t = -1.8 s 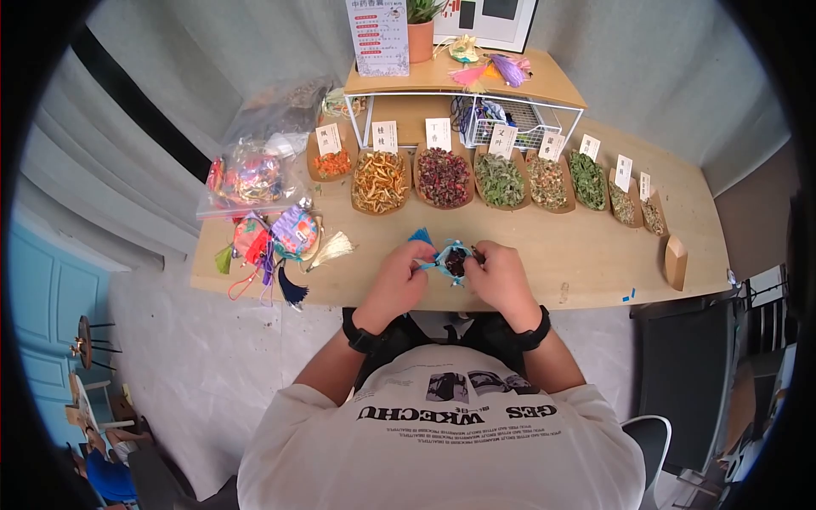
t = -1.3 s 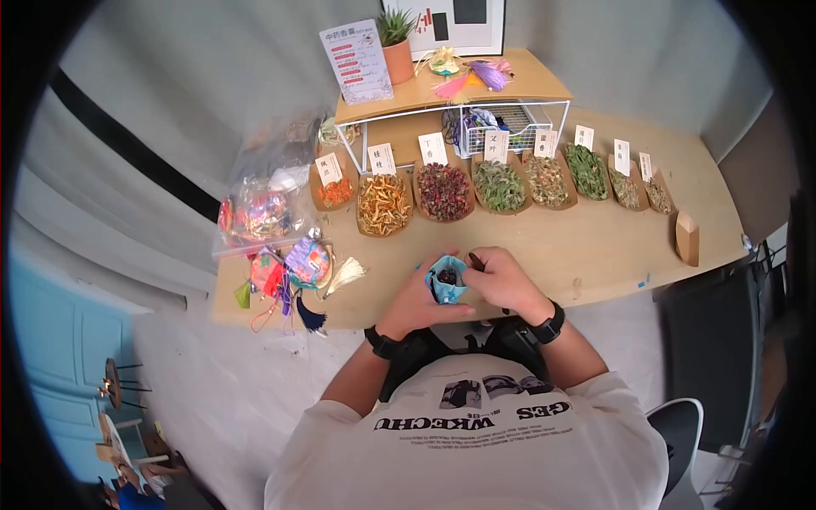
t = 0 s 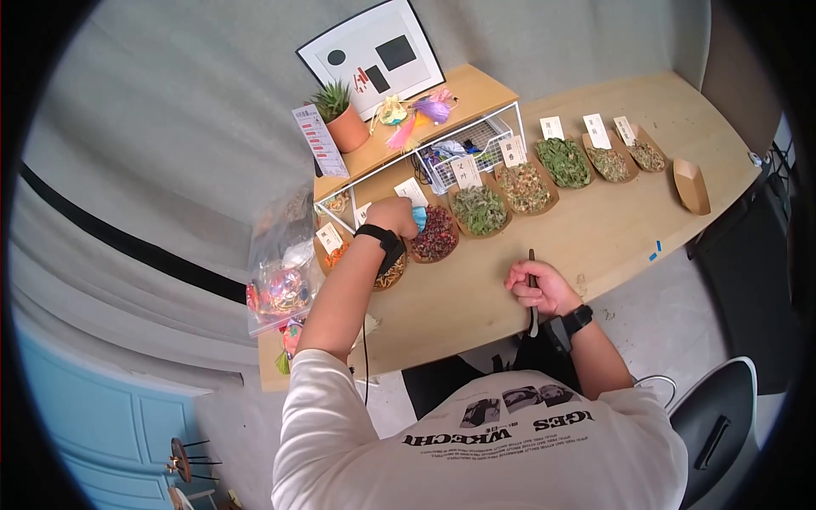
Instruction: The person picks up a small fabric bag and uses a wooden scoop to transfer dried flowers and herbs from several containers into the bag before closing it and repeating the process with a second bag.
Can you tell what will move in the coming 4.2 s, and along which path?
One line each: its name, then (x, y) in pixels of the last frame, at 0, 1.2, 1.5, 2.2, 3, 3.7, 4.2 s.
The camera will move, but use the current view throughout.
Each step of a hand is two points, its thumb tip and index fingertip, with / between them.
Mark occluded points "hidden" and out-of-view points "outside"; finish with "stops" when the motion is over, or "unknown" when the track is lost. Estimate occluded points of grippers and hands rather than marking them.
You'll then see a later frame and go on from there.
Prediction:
blue fabric pouch with tassel: (418, 218) (423, 212) (421, 213) (414, 211) (395, 255) (403, 261) (404, 256)
dark wooden tongs: (532, 291) (532, 291) (532, 291) (532, 292) (532, 290) (445, 257) (439, 247)
left hand: (406, 230)/(402, 221) (412, 228)/(403, 207) (412, 227)/(401, 205) (409, 223)/(397, 209) (408, 267)/(392, 238) (401, 272)/(396, 250) (401, 264)/(398, 245)
right hand: (519, 265)/(516, 280) (520, 266)/(518, 277) (519, 266)/(518, 278) (519, 267)/(519, 277) (519, 266)/(517, 279) (449, 251)/(444, 252) (429, 243)/(426, 244)

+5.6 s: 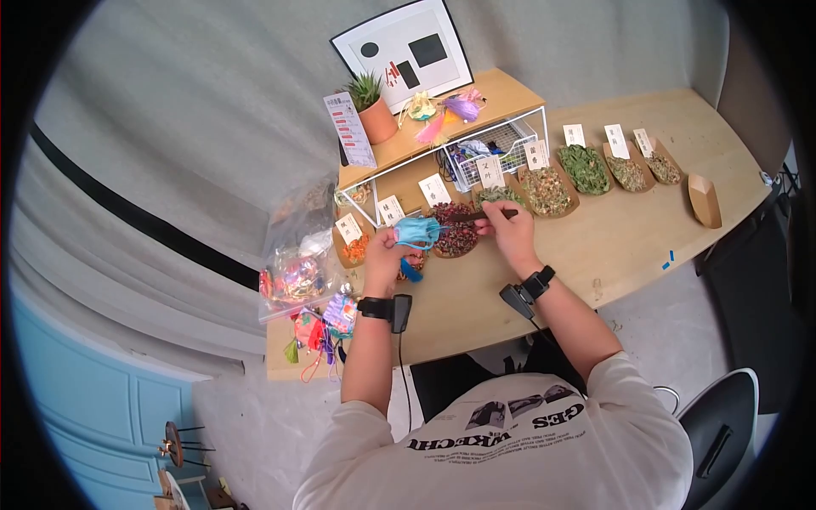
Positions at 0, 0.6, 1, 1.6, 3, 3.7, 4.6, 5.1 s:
blue fabric pouch with tassel: (417, 232) (401, 250) (415, 259) (424, 260) (433, 227) (428, 226) (407, 225) (424, 244)
dark wooden tongs: (479, 215) (480, 232) (461, 260) (458, 247) (475, 217) (473, 215) (481, 211) (489, 229)
left hand: (406, 244)/(406, 233) (396, 247)/(399, 239) (410, 262)/(411, 247) (421, 262)/(424, 249) (418, 234)/(416, 227) (410, 236)/(408, 231) (397, 240)/(397, 231) (413, 263)/(417, 255)
right hand: (485, 205)/(484, 209) (476, 235)/(478, 226) (454, 267)/(458, 257) (449, 252)/(451, 243) (458, 218)/(463, 217) (458, 218)/(462, 217) (481, 206)/(485, 204) (484, 230)/(492, 224)

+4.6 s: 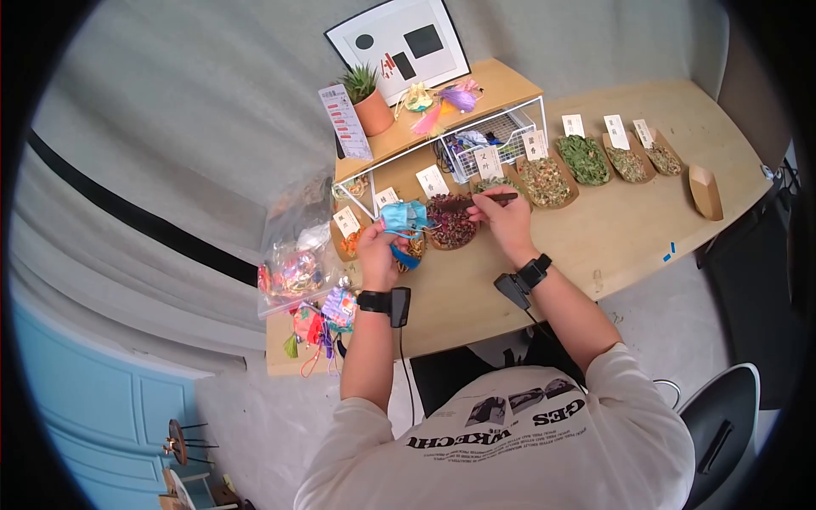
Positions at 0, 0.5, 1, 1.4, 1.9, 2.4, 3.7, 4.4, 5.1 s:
blue fabric pouch with tassel: (404, 217) (421, 236) (454, 278) stops
dark wooden tongs: (478, 201) (487, 220) (511, 264) (503, 275) stops
left hand: (394, 232)/(394, 223) (411, 255)/(415, 247) (439, 290)/(429, 280) (433, 289)/(424, 281) stops
right hand: (478, 196)/(483, 195) (482, 221)/(490, 215) (520, 252)/(535, 231) (400, 171)/(408, 167) (367, 146)/(375, 142) stops

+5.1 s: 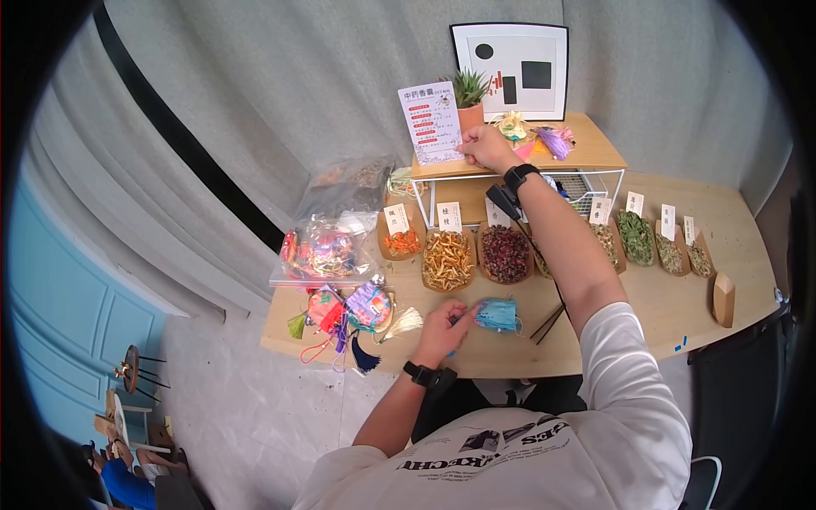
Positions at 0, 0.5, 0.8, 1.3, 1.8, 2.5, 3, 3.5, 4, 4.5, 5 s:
left hand: (474, 313)/(469, 311) (473, 313)/(468, 312) (473, 314)/(468, 311) (472, 315)/(467, 312) (473, 314)/(468, 311) (473, 314)/(468, 312) (472, 313)/(465, 313) (436, 244)/(428, 248) (413, 143)/(409, 141) stops
right hand: (458, 148)/(465, 151) (458, 148)/(466, 150) (456, 148)/(463, 150) (448, 149)/(457, 151) (450, 150)/(458, 151) (451, 148)/(460, 150) (451, 150)/(458, 150) (452, 150)/(455, 147) (450, 149)/(456, 149) (455, 128)/(480, 112) (454, 127)/(482, 109)

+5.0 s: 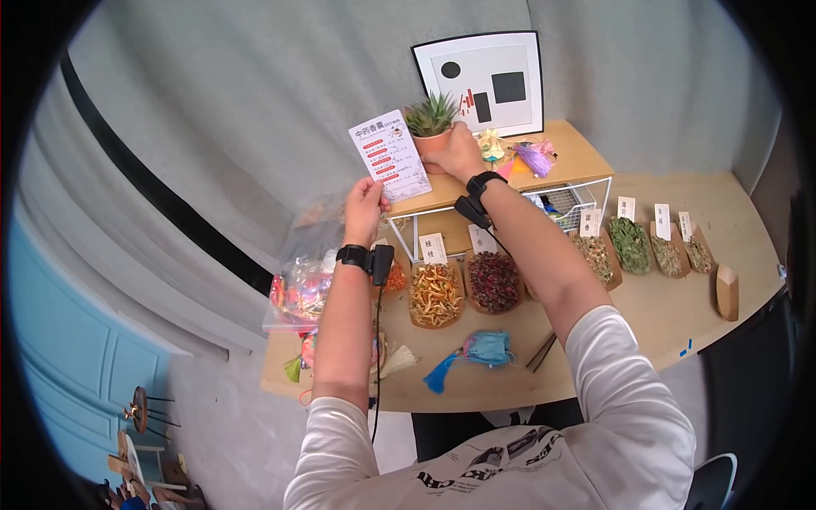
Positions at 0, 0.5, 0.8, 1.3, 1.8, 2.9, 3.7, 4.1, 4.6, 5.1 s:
dark wooden tongs: (542, 351) (542, 351) (542, 351) (542, 351) (542, 351) (542, 351) (548, 340) (570, 348) (535, 339) (505, 352)
left hand: (381, 181)/(384, 183) (380, 179)/(386, 182) (385, 178)/(390, 181) (391, 175)/(394, 180) (389, 173)/(393, 177) (368, 185)/(364, 186) (483, 374)/(482, 345) (475, 366)/(476, 358) (468, 366)/(472, 361) (489, 373)/(476, 345)
right hand: (426, 156)/(454, 132) (425, 158)/(451, 130) (425, 156)/(450, 131) (429, 155)/(448, 130) (441, 155)/(450, 148) (444, 178)/(453, 176) (550, 330)/(566, 339) (570, 337)/(573, 349) (533, 345)/(535, 336) (498, 359)/(499, 353)

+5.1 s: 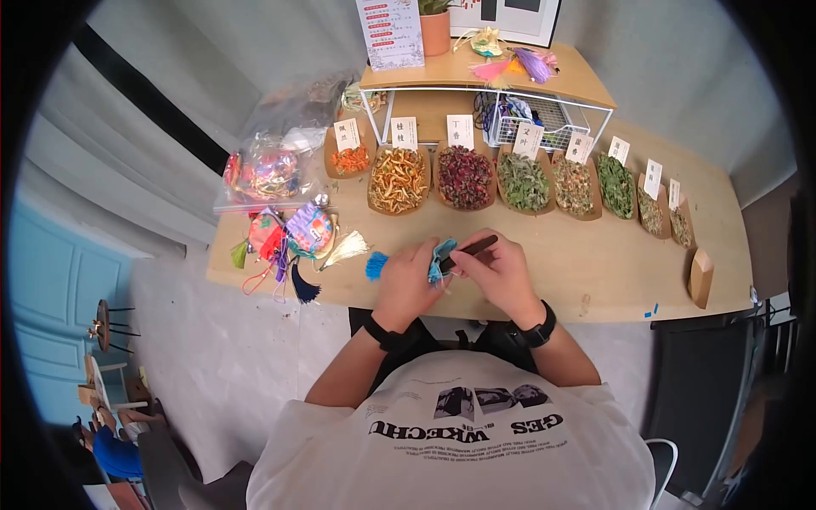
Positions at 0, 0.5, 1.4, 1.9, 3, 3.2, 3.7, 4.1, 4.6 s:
blue fabric pouch with tassel: (441, 260) (441, 257) (444, 249) (490, 234) (471, 219) stops
dark wooden tongs: (468, 251) (467, 246) (534, 147) (518, 156) (514, 166) (512, 161) (497, 167) (511, 165) (493, 166)
left hand: (446, 273)/(436, 238) (447, 270)/(441, 231) (460, 281)/(459, 237) (495, 263)/(504, 230) (480, 248)/(488, 228) (479, 255)/(489, 229) (476, 255)/(486, 230) (476, 247)/(485, 224) (475, 254)/(489, 224)
right hand: (459, 256)/(462, 249) (454, 255)/(456, 245) (536, 142)/(540, 131) (507, 158)/(512, 153) (507, 176)/(511, 165) (502, 168)/(505, 159) (490, 172)/(492, 167) (517, 168)/(515, 161) (488, 173)/(489, 166)

